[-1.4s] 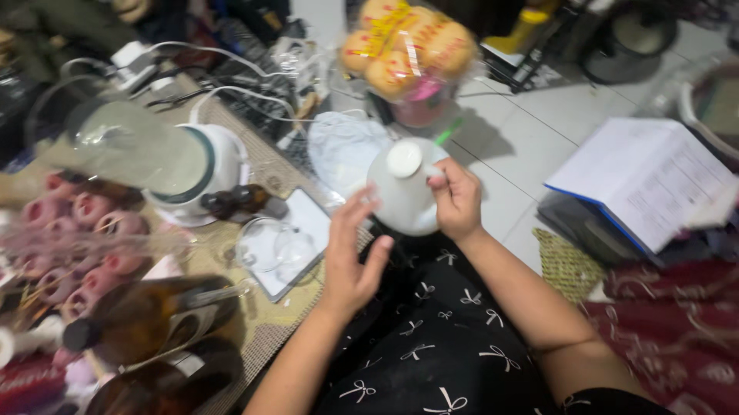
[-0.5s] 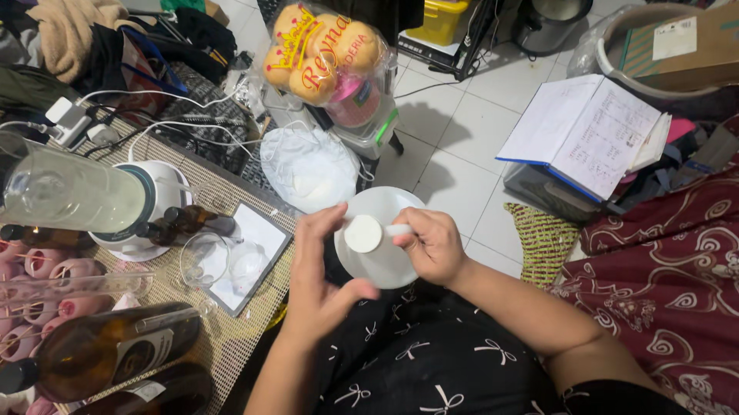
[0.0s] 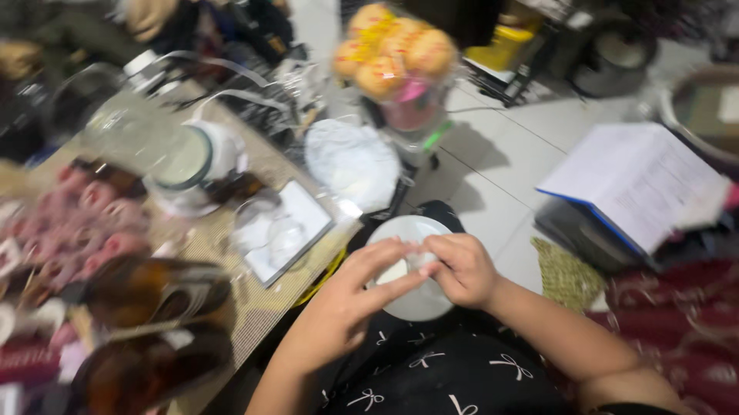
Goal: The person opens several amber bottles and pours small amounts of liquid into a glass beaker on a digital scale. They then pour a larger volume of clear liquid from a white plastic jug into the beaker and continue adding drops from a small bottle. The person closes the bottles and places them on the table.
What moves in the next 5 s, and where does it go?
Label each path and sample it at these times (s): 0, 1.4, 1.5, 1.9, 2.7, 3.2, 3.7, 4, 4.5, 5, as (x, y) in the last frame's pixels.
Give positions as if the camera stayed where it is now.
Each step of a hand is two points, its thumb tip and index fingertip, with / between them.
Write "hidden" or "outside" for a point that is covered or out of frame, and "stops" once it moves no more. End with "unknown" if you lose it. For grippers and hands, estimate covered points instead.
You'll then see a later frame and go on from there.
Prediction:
white plastic jug: (413, 274) (384, 230) (380, 230) (376, 231) (382, 221) (385, 218) (384, 217) (384, 215) (388, 212) (388, 211)
white jug cap: (391, 272) (342, 296) (349, 292) (365, 271) (358, 265) stops
left hand: (378, 309)/(411, 265) (352, 283)/(360, 275) (358, 282)/(355, 253) (375, 264)/(365, 230) (367, 260)/(360, 220) (366, 259)/(367, 224) stops
right hand: (419, 267)/(421, 261) (369, 207)/(387, 197) (358, 209)/(374, 194) (321, 206)/(342, 188) (298, 201)/(317, 188) (295, 206)/(309, 195) (293, 207)/(301, 196) stops

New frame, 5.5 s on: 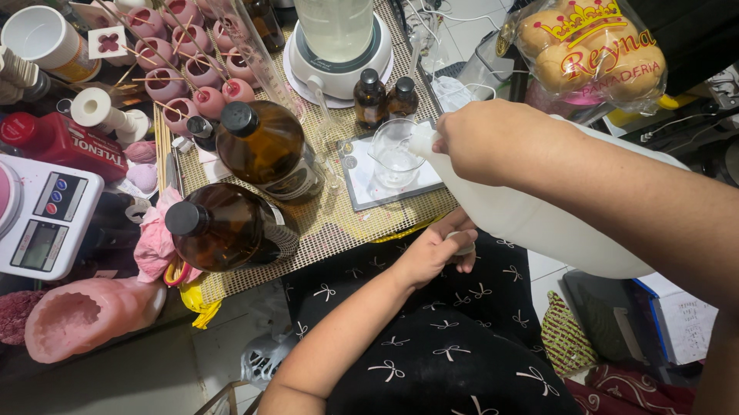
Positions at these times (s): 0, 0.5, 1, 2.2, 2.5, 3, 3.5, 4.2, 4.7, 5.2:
white plastic jug: (547, 210) (549, 209) (548, 208) (549, 208) (550, 210) (550, 209) (548, 209) (547, 211) (540, 194) (526, 245)
white jug cap: (461, 243) (463, 245) (463, 246) (460, 246) (461, 248) (462, 248) (462, 248) (463, 250) (447, 241) (579, 195)
left hand: (472, 236)/(487, 213) (472, 234)/(487, 214) (472, 233)/(489, 213) (468, 233)/(483, 213) (470, 235)/(486, 211) (472, 234)/(487, 214) (472, 235)/(488, 214) (471, 235)/(486, 212) (451, 237)/(457, 212) (571, 226)/(586, 167)
right hand: (451, 150)/(445, 148) (460, 150)/(441, 150) (457, 150)/(443, 149) (457, 151)/(444, 147) (459, 152)/(446, 150) (457, 152)/(447, 147) (457, 152)/(446, 148) (457, 153)/(451, 147) (536, 145)/(558, 143) (553, 216)/(555, 222)

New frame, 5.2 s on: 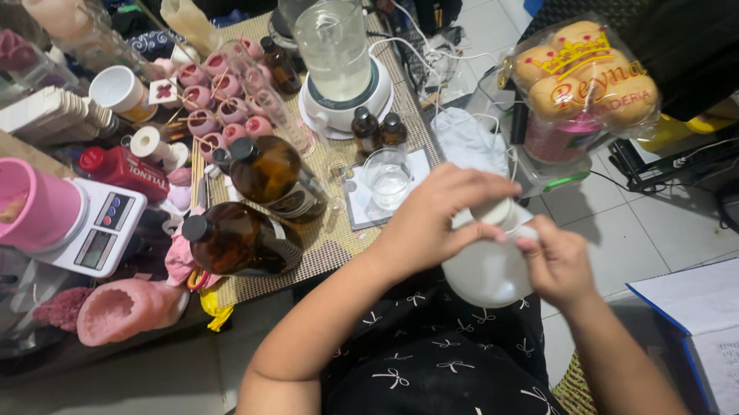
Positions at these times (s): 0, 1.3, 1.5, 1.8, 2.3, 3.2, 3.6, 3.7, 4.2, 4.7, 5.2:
white plastic jug: (491, 259) (506, 276) (512, 275) (518, 273) (514, 174) (486, 135) (478, 140) stops
white jug cap: (494, 211) hidden hidden hidden (556, 121) (501, 105) (496, 111) stops
small amber bottle with white label: hidden hidden hidden hidden hidden hidden hidden hidden hidden (204, 239) (169, 217)
left hand: (505, 239)/(513, 188) (506, 267)/(519, 241) (511, 256)/(505, 227) (505, 246)/(529, 224) (447, 267)/(457, 228) (294, 314)/(295, 290) (114, 235)/(100, 215) (130, 224)/(119, 203) (169, 207)/(177, 201) (181, 228)/(184, 226) (199, 224)/(199, 220)
right hand: (519, 234)/(523, 240) (512, 261)/(523, 260) (515, 257)/(528, 260) (525, 254)/(534, 249) (556, 146)/(553, 150) (488, 149)/(506, 132) (470, 164)/(473, 145) (433, 173)/(441, 162) (375, 202)/(381, 195) (379, 198)/(385, 191) (384, 203)/(387, 196)

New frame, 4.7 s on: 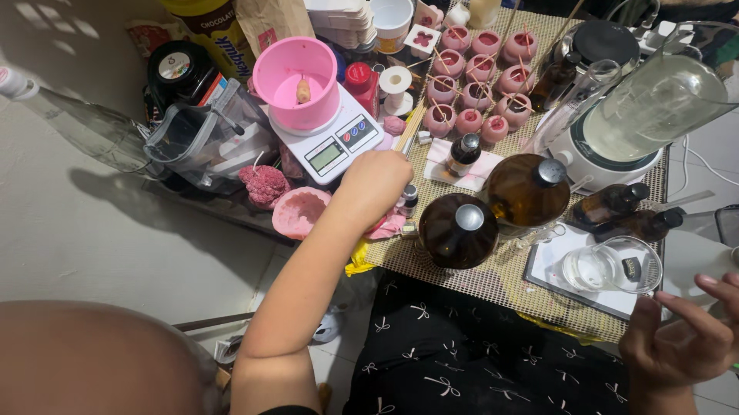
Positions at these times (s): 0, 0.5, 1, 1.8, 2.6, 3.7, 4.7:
small amber bottle with white label: (405, 203) (416, 177) (433, 136) (595, 313) (585, 355) (572, 361) (576, 354)
small black bottle cap: (409, 191) hidden hidden (592, 279) (583, 337) (569, 326) (573, 319)
left hand: (394, 182)/(396, 180) (412, 188)/(412, 184) (428, 140)/(431, 117) (631, 343)/(657, 307) (592, 374)/(599, 340) (573, 351)/(593, 352) (581, 361)/(583, 339)
right hand: (646, 295)/(670, 297) (652, 304)/(673, 305) (591, 294)/(606, 298) (582, 338)/(584, 301) (625, 364)/(635, 361) (608, 359)/(628, 355) (598, 349)/(613, 346)

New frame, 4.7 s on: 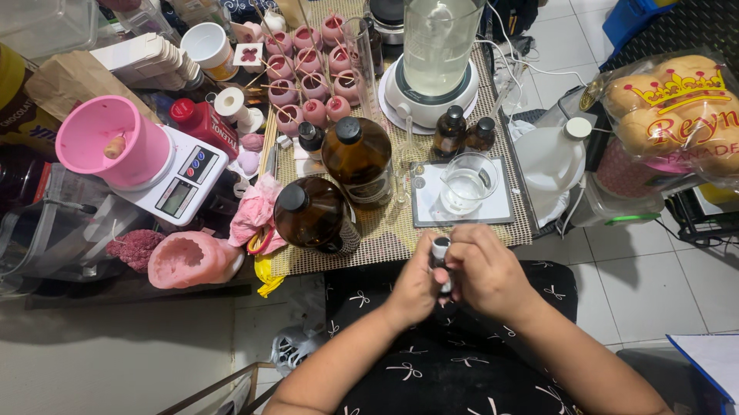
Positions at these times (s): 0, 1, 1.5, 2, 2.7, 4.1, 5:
small amber bottle with white label: (442, 271) (446, 272) (441, 269) (440, 271) (439, 278) (412, 272) (369, 284)
small black bottle cap: (441, 243) (448, 246) (444, 246) (440, 245) (443, 256) (415, 247) (367, 279)
left hand: (439, 275)/(452, 255) (436, 258)/(458, 261) (436, 267)/(446, 258) (426, 258)/(443, 256) (438, 269)/(445, 267) (398, 250)/(418, 256) (396, 294)/(381, 279)
right hand: (456, 258)/(456, 250) (467, 258)/(458, 248) (459, 254)/(456, 252) (453, 256)/(453, 258) (458, 261)/(455, 255) (429, 254)/(423, 248) (225, 184)/(223, 183)

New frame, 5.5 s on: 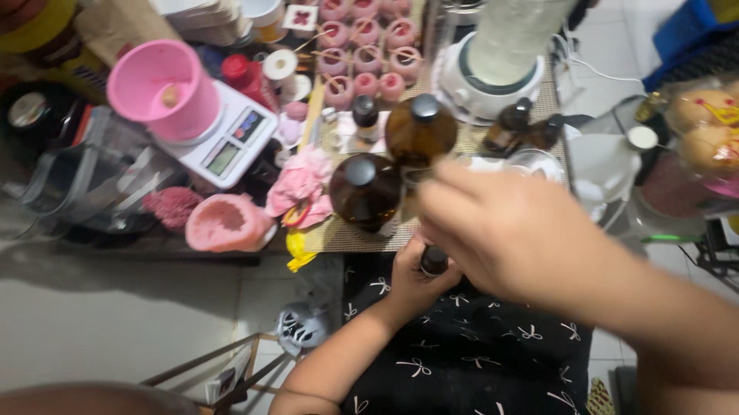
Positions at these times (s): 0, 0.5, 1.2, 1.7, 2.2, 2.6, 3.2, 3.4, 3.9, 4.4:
small amber bottle with white label: (433, 263) hidden hidden (494, 268) (492, 273) (495, 263) (500, 243) (503, 219) (516, 191) (518, 187)
small black bottle cap: (434, 255) hidden hidden hidden hidden hidden (572, 232) (578, 225) (559, 212) (562, 212)
left hand: (464, 266)/(450, 251) (518, 276)/(511, 264) (521, 287)/(515, 266) (526, 288)/(528, 250) (515, 287)/(511, 253) (506, 276)/(516, 242) (517, 257)/(512, 225) (518, 237)/(509, 200) (514, 211)/(507, 183) (509, 208)/(509, 175)
right hand: (423, 233)/(441, 217) (502, 271)/(528, 270) (530, 287)/(508, 263) (519, 283)/(516, 259) (531, 282)/(519, 264) (536, 279)/(517, 248) (570, 245)/(572, 222) (575, 237)/(588, 217) (551, 218)/(562, 201) (553, 218)/(565, 201)

